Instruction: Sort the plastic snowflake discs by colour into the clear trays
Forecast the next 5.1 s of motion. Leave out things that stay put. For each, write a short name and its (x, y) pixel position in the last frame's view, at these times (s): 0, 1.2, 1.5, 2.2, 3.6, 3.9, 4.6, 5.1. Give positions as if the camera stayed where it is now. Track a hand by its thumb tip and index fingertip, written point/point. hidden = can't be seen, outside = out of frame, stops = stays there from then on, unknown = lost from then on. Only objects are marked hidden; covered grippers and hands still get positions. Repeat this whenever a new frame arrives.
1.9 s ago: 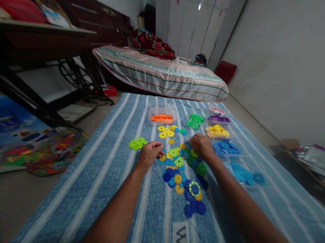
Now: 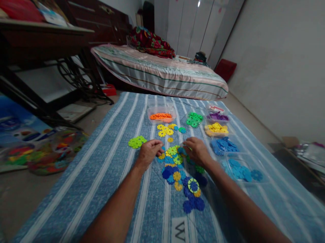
right hand: (186, 145)/(185, 147) (185, 152)/(184, 156) (204, 133)/(204, 136) (185, 154)/(186, 156) (197, 149)/(196, 153) unknown

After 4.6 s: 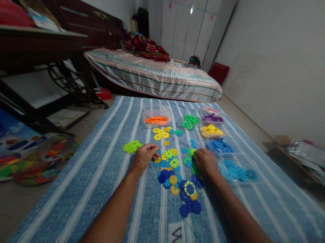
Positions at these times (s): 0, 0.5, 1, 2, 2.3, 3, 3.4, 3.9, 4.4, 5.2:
green snowflake disc: (187, 161) (187, 161) (187, 161) (187, 161) (187, 161) (187, 161) (187, 160) (187, 158) (186, 156) (192, 141)
green snowflake disc: (189, 155) (190, 156) (188, 154) (195, 120) (191, 121) hidden hidden hidden hidden hidden
right hand: (194, 155)/(194, 156) (192, 157)/(191, 158) (192, 153)/(190, 156) (197, 121)/(196, 121) (192, 146)/(190, 147) (190, 161)/(188, 160) (188, 164)/(189, 161) (185, 166)/(189, 166) (187, 154)/(189, 158) (191, 136)/(191, 139)

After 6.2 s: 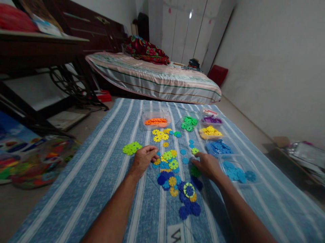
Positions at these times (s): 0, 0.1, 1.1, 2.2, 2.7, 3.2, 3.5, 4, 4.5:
large green snowflake disc: (196, 171) (195, 169) (194, 131) (189, 124) stops
green snowflake disc: hidden hidden (195, 172) (194, 171) (190, 168) (192, 138) (189, 127) stops
right hand: (194, 161)/(195, 158) (193, 166)/(195, 161) (197, 133)/(195, 134) (196, 175)/(195, 169) (191, 166)/(192, 168) (191, 134)/(191, 138) (193, 144)/(191, 146) stops

